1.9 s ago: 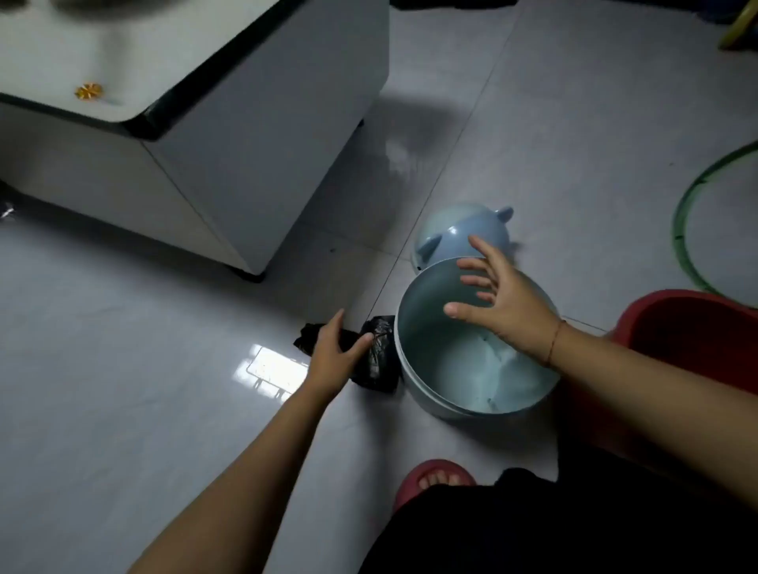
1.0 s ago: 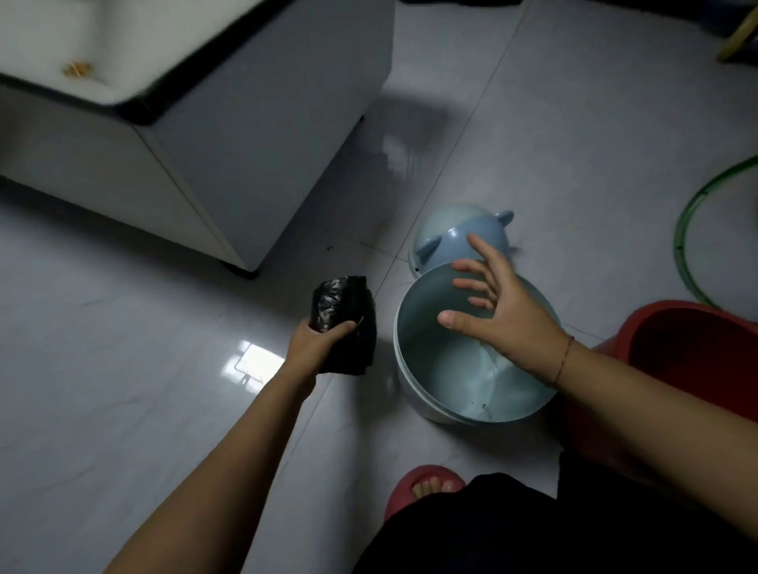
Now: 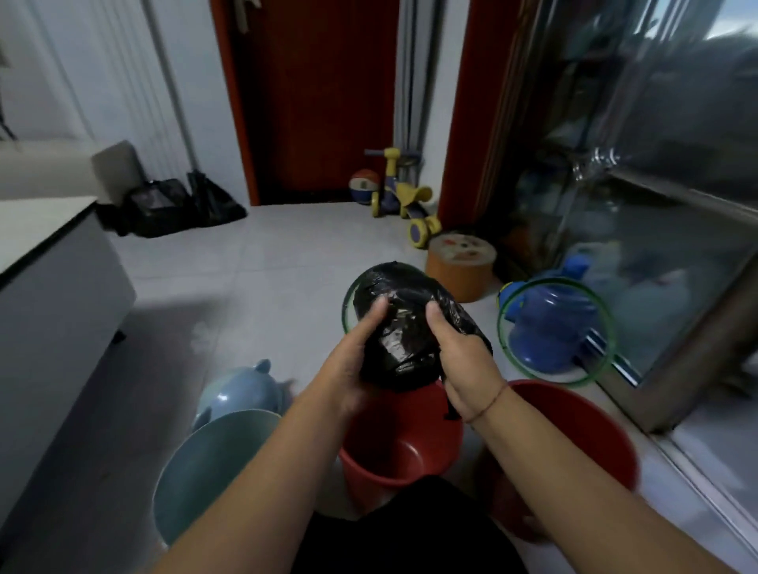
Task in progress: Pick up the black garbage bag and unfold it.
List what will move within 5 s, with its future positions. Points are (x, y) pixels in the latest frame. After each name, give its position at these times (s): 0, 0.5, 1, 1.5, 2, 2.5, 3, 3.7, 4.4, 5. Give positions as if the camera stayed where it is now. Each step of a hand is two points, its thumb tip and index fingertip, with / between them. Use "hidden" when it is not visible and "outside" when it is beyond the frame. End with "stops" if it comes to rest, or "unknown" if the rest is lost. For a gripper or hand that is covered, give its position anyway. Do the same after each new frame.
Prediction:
roll of black garbage bags: (393, 325) (414, 346) (423, 357) (415, 358) (443, 373) (464, 390) (487, 400) (471, 392) (437, 380) (436, 381)
black garbage bag: (462, 337) (497, 337) (481, 383) (502, 354) (602, 325) (546, 496) (522, 509) stops
left hand: (393, 302)/(425, 317) (371, 321)/(422, 312) (419, 331)/(449, 341) (392, 325)/(440, 325) (420, 334)/(452, 343) (432, 345)/(474, 359) (465, 352)/(498, 362) (454, 349)/(488, 359) (411, 336)/(450, 349) (421, 344)/(452, 349)
right hand: (422, 301)/(409, 315) (509, 303)/(493, 300) (454, 335)/(444, 344) (529, 305)/(508, 314) (645, 256)/(627, 253) (555, 447)/(543, 444) (583, 448)/(580, 440) (493, 370)/(495, 380) (442, 377)/(436, 364) (461, 359)/(442, 359)

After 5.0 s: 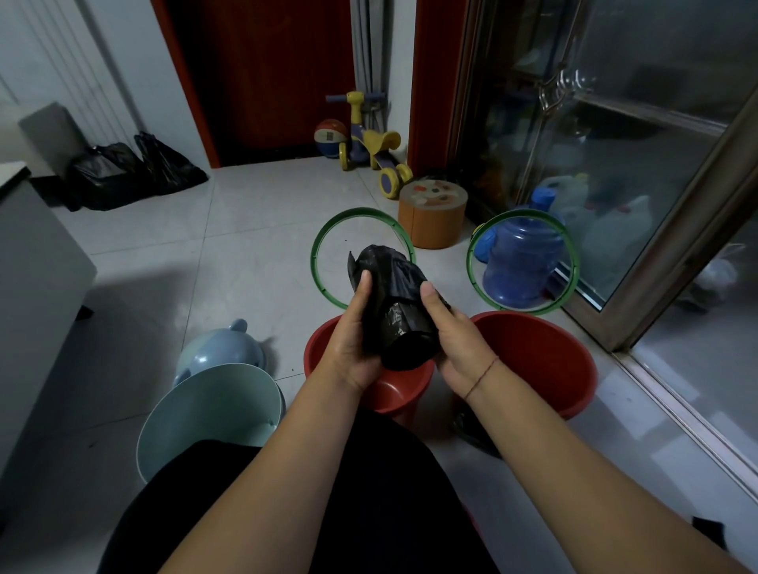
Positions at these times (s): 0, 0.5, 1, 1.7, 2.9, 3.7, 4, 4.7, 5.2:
roll of black garbage bags: (393, 308) (378, 308) (363, 295) (338, 303) (297, 308) (262, 372) (259, 357) (220, 407) (242, 441)
black garbage bag: hidden (427, 274) (418, 256) (424, 254) (334, 344) (257, 326) (272, 240) (285, 408) (309, 440)
left hand: (376, 274)/(411, 280) (345, 269)/(399, 266) (314, 272)/(370, 253) (306, 274)/(345, 263) (268, 278)/(318, 268) (233, 350)/(283, 319) (209, 339)/(262, 308) (168, 383)/(226, 361) (192, 413)/(254, 392)
right hand: (416, 284)/(402, 290) (433, 265)/(437, 269) (450, 243)/(456, 249) (501, 245)/(459, 250) (342, 248)/(318, 272) (319, 229)/(308, 235) (321, 157)/(317, 163) (335, 359)/(325, 360) (366, 388)/(368, 401)

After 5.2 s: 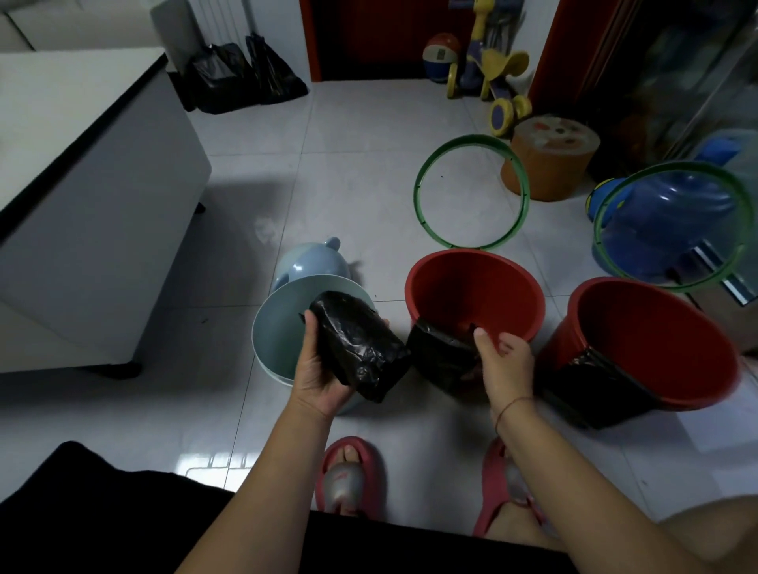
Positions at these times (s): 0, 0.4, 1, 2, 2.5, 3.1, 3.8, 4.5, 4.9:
roll of black garbage bags: (356, 344) (358, 350) (328, 344) (280, 371) (286, 370) (312, 368) (291, 373) (153, 355) (208, 369)
black garbage bag: (447, 357) (422, 352) stops
black garbage bag: hidden hidden (358, 302) (385, 283) (385, 307) (345, 312) (359, 301) (310, 288) (302, 348)
left hand: (320, 308)/(369, 303) (330, 309)/(376, 303) (290, 320)/(359, 297) (242, 345)/(295, 307) (264, 334)/(308, 307) (294, 325)/(335, 308) (244, 340)/(302, 299) (152, 327)/(208, 306) (219, 354)/(230, 366)
right hand: (478, 325)/(476, 338) (383, 320)/(380, 328) (389, 274)/(376, 276) (465, 235)/(448, 229) (464, 263)/(433, 273) (358, 307)/(351, 315) (366, 282)/(363, 273) (383, 232)/(373, 227) (326, 280)/(315, 280)

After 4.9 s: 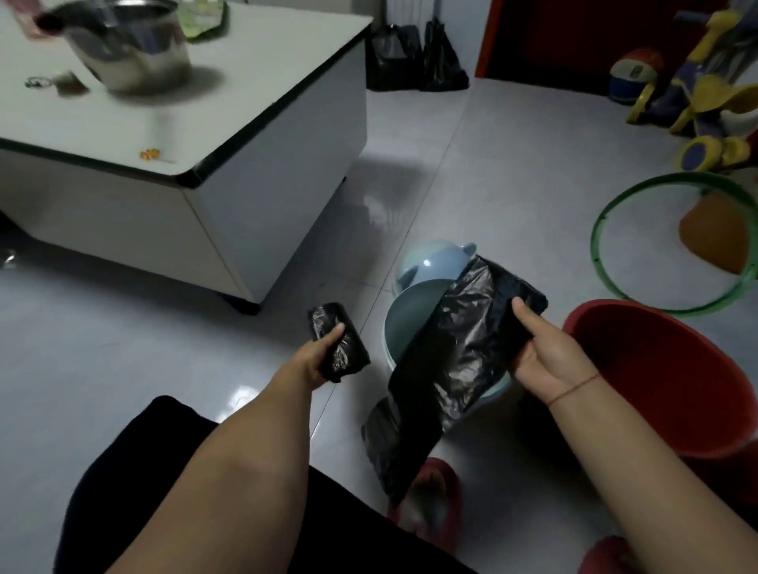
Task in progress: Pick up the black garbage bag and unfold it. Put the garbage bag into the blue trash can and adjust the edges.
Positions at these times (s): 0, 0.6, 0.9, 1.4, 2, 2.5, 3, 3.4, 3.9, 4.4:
roll of black garbage bags: (339, 342) (355, 372) (352, 380) stops
black garbage bag: (450, 361) (462, 347) (460, 344) (487, 326) (556, 257) (547, 203) (516, 234) (499, 288) (510, 288) (501, 303)
left hand: (346, 328)/(349, 342) (358, 369)/(347, 374) (357, 332)/(334, 346) (451, 227)/(481, 279) (578, 102)/(568, 112) outside (534, 173)/(543, 188) (513, 223)/(514, 231) (508, 234)/(513, 239) (421, 220)/(431, 247)
right hand: (505, 298)/(485, 293) (487, 324)/(467, 320) (483, 320)/(468, 311) (510, 299)/(492, 284) (673, 90)/(700, 81) outside (532, 193)/(560, 184) (512, 230)/(527, 232) (553, 221)/(543, 263) (595, 240)/(574, 259)

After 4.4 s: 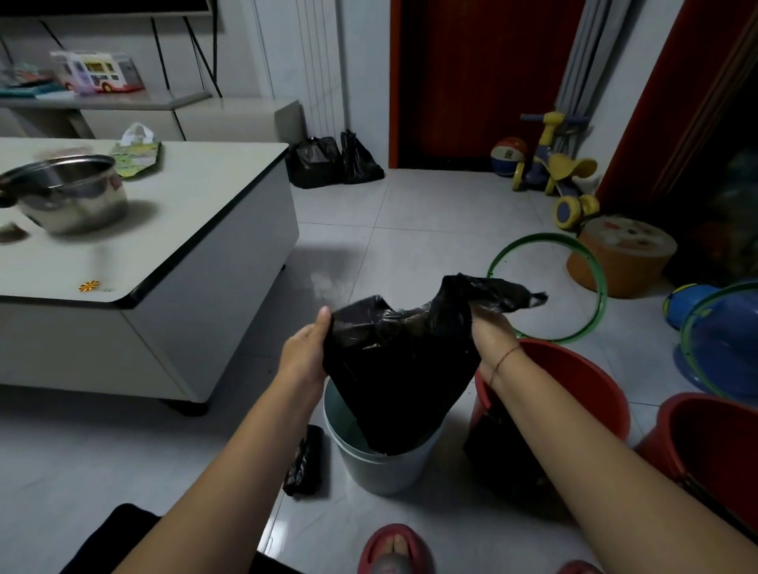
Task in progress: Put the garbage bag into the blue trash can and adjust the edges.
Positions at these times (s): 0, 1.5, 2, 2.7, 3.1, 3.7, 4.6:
black garbage bag: (403, 361) (390, 358) (402, 372) (395, 368) (390, 402) (396, 376) (388, 387)
left hand: (329, 306)/(342, 325) (411, 336)/(412, 333) (393, 347)/(396, 351) (298, 341)/(309, 347) (329, 402)/(320, 405) (321, 364)/(309, 347) (386, 441)/(365, 438)
right hand: (458, 301)/(448, 317) (402, 336)/(409, 340) (439, 329)/(417, 336) (487, 339)/(475, 353) (455, 369)/(454, 372) (462, 355)/(463, 342) (419, 414)/(443, 370)

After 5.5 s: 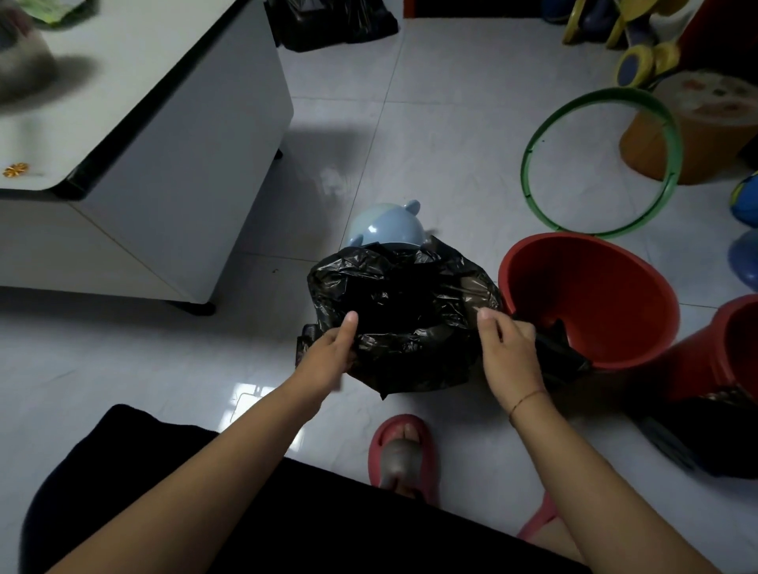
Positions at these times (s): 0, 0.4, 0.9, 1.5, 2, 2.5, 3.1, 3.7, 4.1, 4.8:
black garbage bag: (405, 315) (401, 321) (393, 311) (401, 303) (401, 302) (401, 300) (395, 309) (396, 310) (397, 301) (398, 312)
left hand: (356, 311)/(366, 336) (340, 308)/(361, 322) (325, 301)/(347, 319) (352, 256)/(344, 251) (350, 242)/(347, 254) (386, 239)/(384, 233) (336, 227)/(357, 256) (314, 264)/(345, 288) (358, 254)/(390, 265) (367, 269)/(388, 292)
right hand: (480, 311)/(466, 316) (466, 311)/(457, 317) (470, 304)/(458, 316) (441, 265)/(449, 259) (447, 242)/(450, 256) (415, 232)/(409, 233) (416, 230)/(410, 234) (410, 259)/(417, 250) (408, 251)/(388, 259) (417, 263)/(413, 290)

